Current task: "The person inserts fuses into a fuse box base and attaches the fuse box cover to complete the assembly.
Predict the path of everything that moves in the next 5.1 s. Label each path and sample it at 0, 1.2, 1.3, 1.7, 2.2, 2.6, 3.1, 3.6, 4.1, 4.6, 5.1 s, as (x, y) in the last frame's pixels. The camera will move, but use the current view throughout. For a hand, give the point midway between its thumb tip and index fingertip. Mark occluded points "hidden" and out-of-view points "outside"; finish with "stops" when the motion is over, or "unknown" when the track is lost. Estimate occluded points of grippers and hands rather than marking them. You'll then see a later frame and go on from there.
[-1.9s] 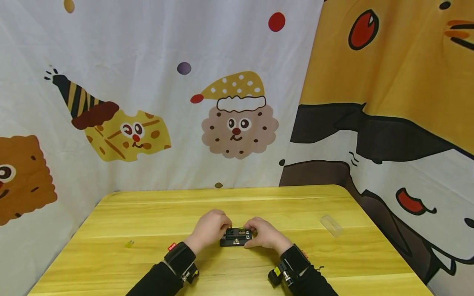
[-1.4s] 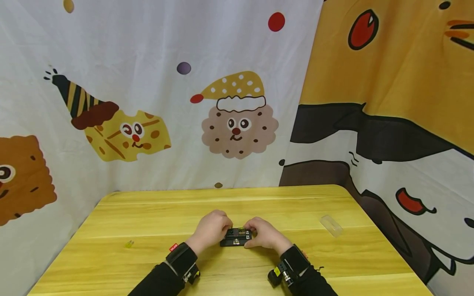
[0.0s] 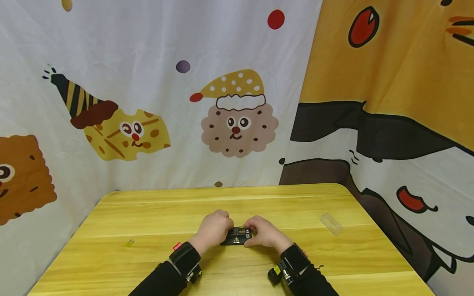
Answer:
left hand: (231, 229) (230, 231) (230, 231) (230, 231) (227, 232) (199, 236) (160, 239) (132, 244) (125, 251) (129, 250) (130, 249)

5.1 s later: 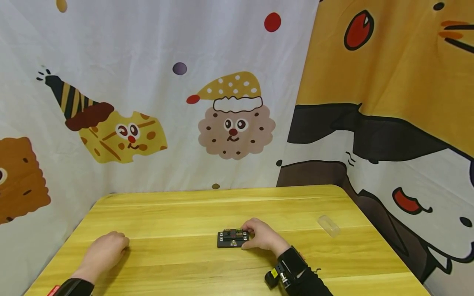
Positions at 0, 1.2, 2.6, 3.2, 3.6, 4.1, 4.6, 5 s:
small yellow blade fuse: hidden hidden (193, 232) (216, 233) (223, 233) hidden hidden hidden
left hand: (126, 253) (129, 247) (195, 233) (217, 235) (223, 235) (229, 233) stops

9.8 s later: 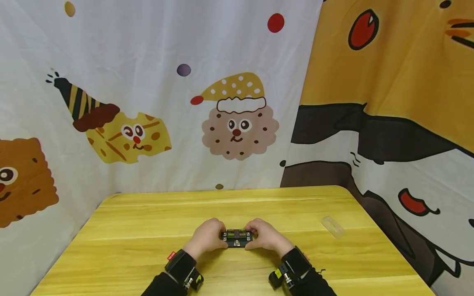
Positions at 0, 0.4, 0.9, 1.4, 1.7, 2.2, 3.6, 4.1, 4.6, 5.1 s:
clear plastic fuse box cover: (333, 226) (333, 226) (333, 226) (331, 225) (330, 224) (329, 223) (260, 222) (247, 223) (237, 228) (234, 231)
right hand: (247, 242) (252, 238) (277, 226) (312, 215) (327, 215) (335, 223) (265, 220) (249, 223) (239, 228) (237, 231)

